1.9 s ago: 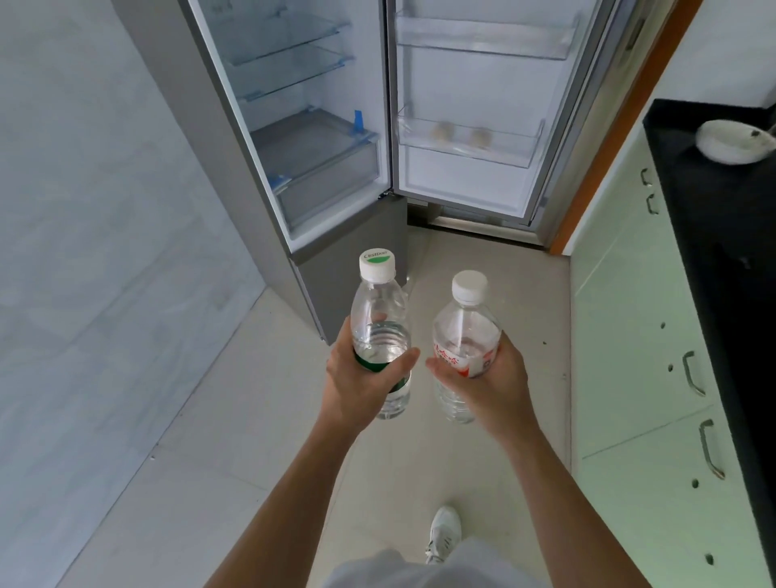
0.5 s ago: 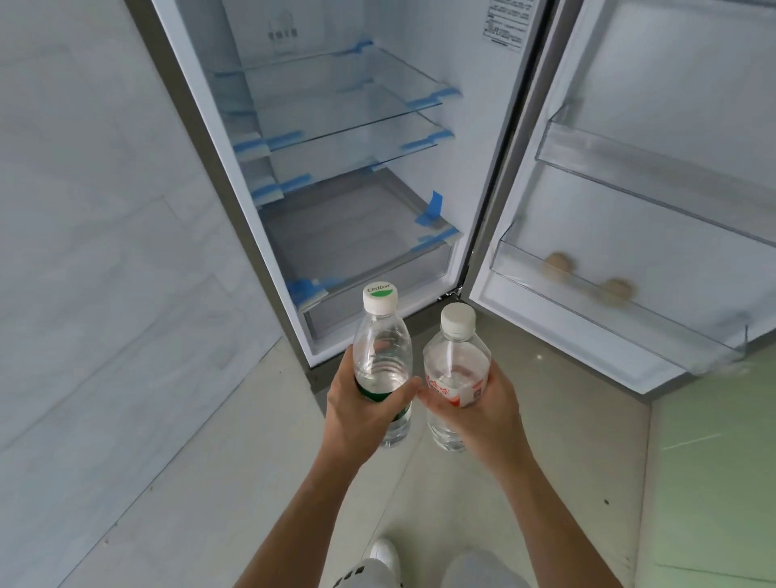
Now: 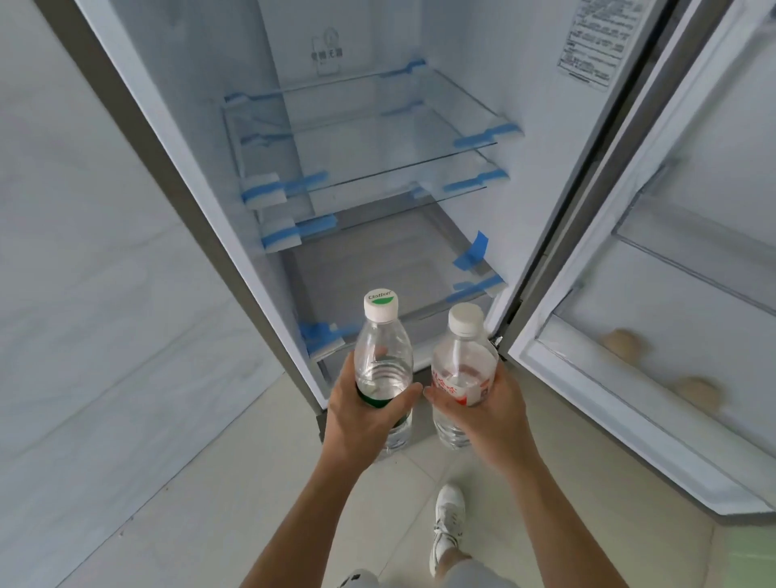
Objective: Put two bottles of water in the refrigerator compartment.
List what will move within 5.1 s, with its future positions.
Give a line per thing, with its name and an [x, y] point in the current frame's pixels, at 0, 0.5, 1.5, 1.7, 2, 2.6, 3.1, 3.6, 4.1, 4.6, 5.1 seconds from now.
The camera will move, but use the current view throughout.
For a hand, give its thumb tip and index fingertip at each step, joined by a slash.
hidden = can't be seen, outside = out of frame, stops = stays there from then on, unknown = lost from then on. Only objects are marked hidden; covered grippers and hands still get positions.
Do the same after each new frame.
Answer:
green-label water bottle: [384, 370] [410, 242] [297, 28] [294, 22] [288, 20] [287, 24] [288, 30] [288, 30] [288, 30] hidden hidden
white-capped water bottle with red and white label: [462, 376] [481, 233] [359, 9] [350, 10] [348, 10] [342, 15] [344, 22] [344, 22] [344, 22] hidden hidden
left hand: [421, 389]/[386, 358] [439, 263]/[406, 248] [331, 47]/[292, 36] [327, 46]/[288, 29] [321, 49]/[283, 28] [322, 54]/[278, 43] [326, 109]/[292, 90] [406, 179]/[390, 140] [453, 215]/[455, 179] [557, 289]/[565, 262] outside
right hand: [426, 393]/[451, 364] [445, 260]/[462, 225] [327, 40]/[346, 20] [321, 42]/[339, 23] [318, 38]/[336, 18] [314, 41]/[331, 23] [370, 104]/[375, 77] [430, 183]/[437, 148] [477, 227]/[495, 199] [565, 330]/[600, 305] outside

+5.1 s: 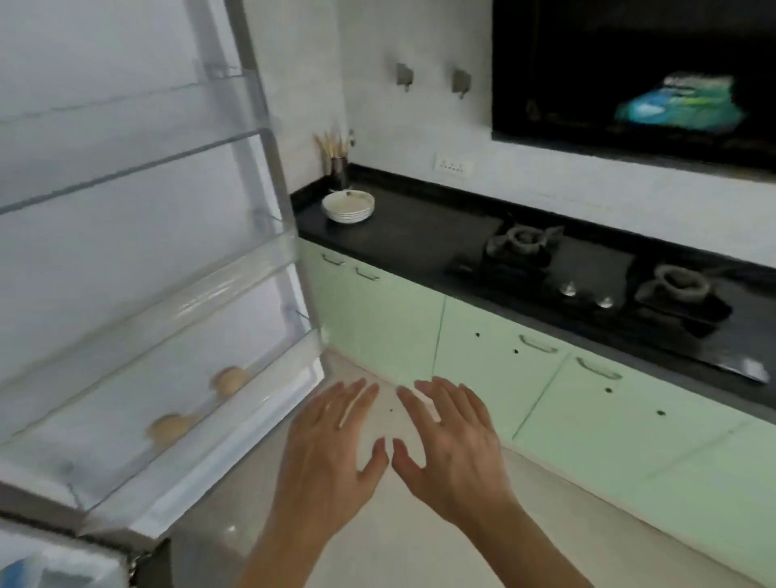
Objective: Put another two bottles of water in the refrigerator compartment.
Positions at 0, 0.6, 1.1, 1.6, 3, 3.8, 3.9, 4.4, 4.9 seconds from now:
left hand: [381, 444]/[370, 394] [684, 513]/[679, 454] outside outside outside outside outside outside outside
right hand: [399, 441]/[408, 396] [730, 544]/[763, 511] outside outside outside outside outside outside outside

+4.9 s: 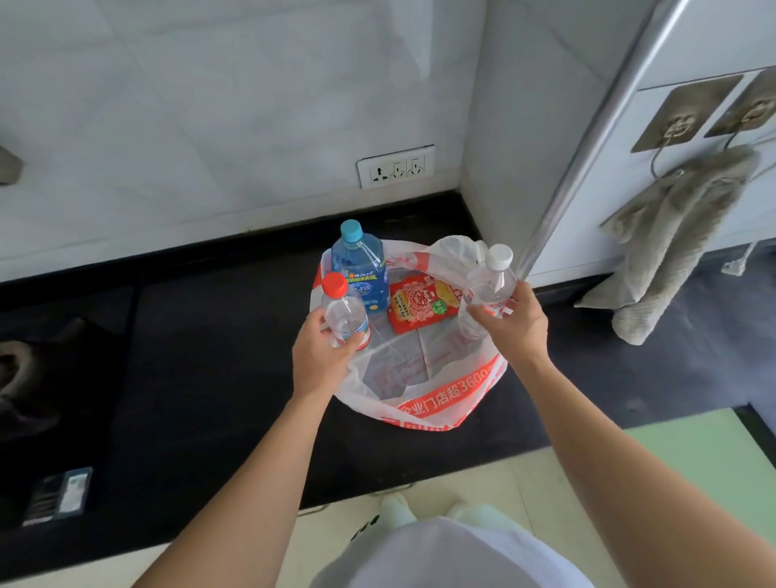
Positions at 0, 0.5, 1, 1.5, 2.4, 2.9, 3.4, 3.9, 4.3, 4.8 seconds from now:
red-capped water bottle: [346, 315] [350, 314] [377, 287] [349, 285] outside outside hidden hidden hidden hidden
white-capped water bottle with red and white label: [489, 291] [482, 290] [498, 275] [454, 270] [290, 452] outside outside hidden hidden hidden
left hand: [364, 335]/[334, 313] [376, 327]/[347, 303] [416, 301]/[378, 263] [384, 304]/[348, 261] [252, 552]/[175, 575] outside unknown
right hand: [466, 304]/[503, 280] [452, 303]/[484, 278] [456, 285]/[490, 253] [409, 286]/[443, 246] [268, 521]/[262, 436] outside unknown

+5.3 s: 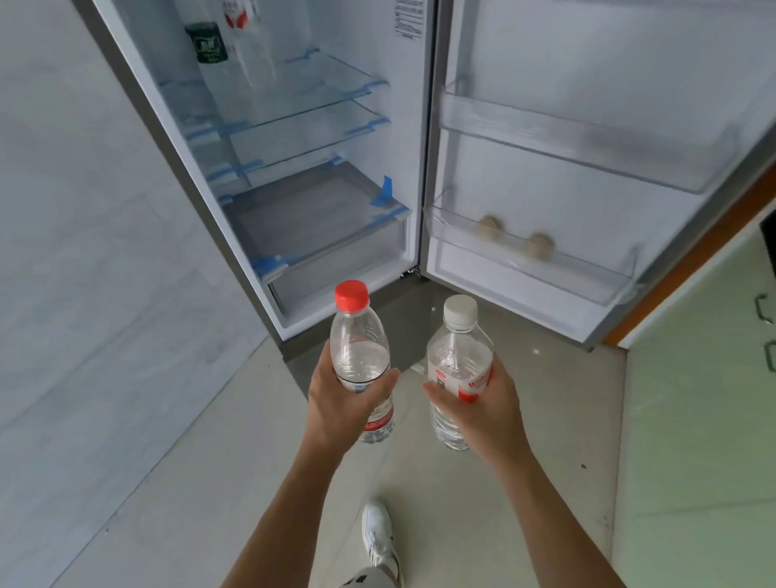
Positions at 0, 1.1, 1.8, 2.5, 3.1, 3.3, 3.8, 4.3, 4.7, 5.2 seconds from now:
red-capped water bottle: [361, 363] [309, 137] [265, 15] [293, 9] stops
white-capped water bottle with red and white label: [460, 372] [367, 144] [327, 4] [337, 6] [338, 12] [336, 12] [329, 8] stops
left hand: [395, 375]/[367, 347] [334, 156]/[312, 154] [293, 35]/[268, 29] [315, 21]/[290, 12] [318, 24]/[292, 10] [318, 55]/[296, 42] [314, 61]/[290, 43] [317, 118]/[307, 92] [337, 176]/[321, 157] [357, 178]/[346, 161]
right hand: [425, 389]/[450, 351] [349, 179]/[362, 148] [306, 31]/[322, 9] [318, 23]/[334, 8] [323, 49]/[340, 37] [325, 56]/[339, 46] [321, 60]/[333, 46] [341, 115]/[343, 97] [352, 176]/[352, 158] [363, 181]/[374, 164]

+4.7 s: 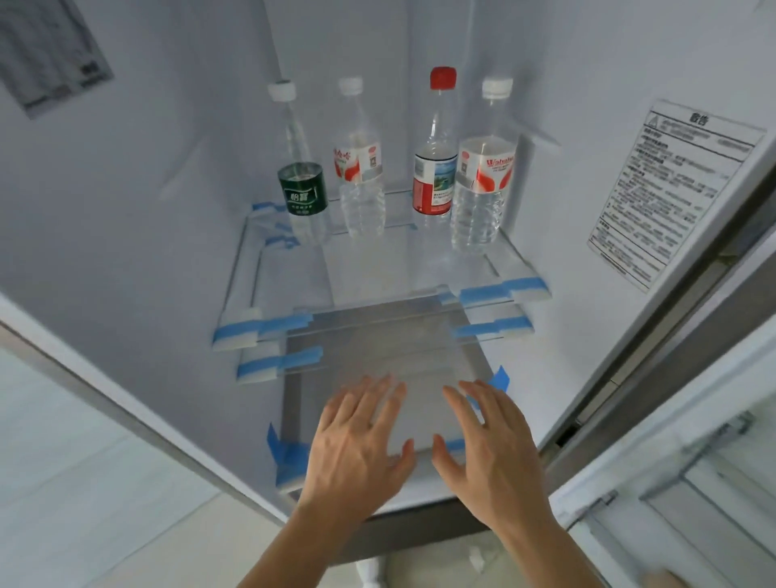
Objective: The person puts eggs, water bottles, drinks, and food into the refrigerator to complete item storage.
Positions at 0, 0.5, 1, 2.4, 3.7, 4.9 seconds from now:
left hand: [409, 443]/[399, 391] [442, 455]/[437, 406] [482, 570]/[505, 508] unknown
right hand: [436, 441]/[449, 396] [451, 464]/[482, 424] outside/[544, 566] unknown

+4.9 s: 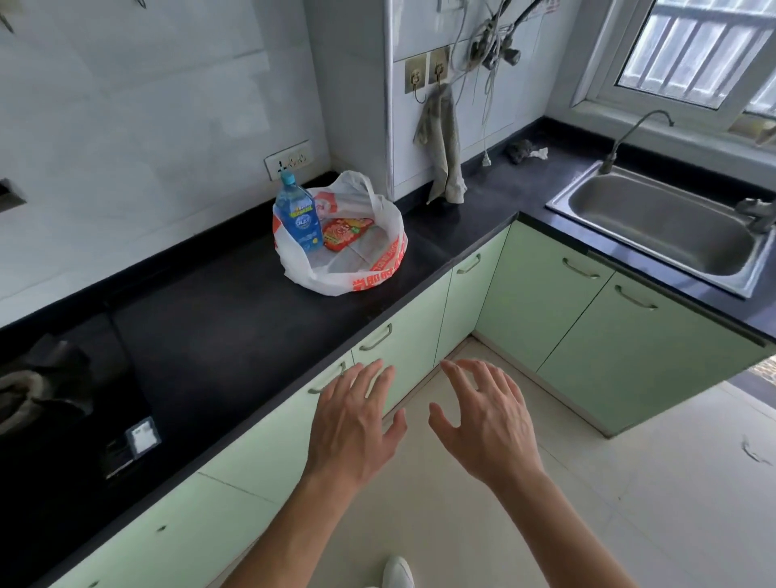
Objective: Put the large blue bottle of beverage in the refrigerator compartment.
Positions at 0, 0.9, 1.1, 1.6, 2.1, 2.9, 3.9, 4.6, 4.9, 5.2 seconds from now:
large blue beverage bottle: [298, 215] [298, 215] [298, 215] [298, 215] [297, 209] [301, 209] [302, 125] [308, 204] [305, 268] [305, 418]
left hand: [400, 411]/[386, 379] [396, 250]/[379, 237] [385, 247]/[364, 232] [331, 242]/[313, 229] [305, 233]/[284, 217] [311, 214]/[293, 199] [317, 125]/[294, 117] [339, 207]/[299, 200] [343, 258]/[293, 267] [352, 385]/[290, 429]
right hand: [431, 407]/[447, 368] [424, 241]/[426, 228] [411, 224]/[410, 213] [352, 234]/[349, 219] [323, 241]/[325, 233] [318, 238]/[324, 234] [334, 175]/[327, 170] [351, 249]/[331, 245] [349, 307]/[326, 307] [353, 420]/[330, 427]

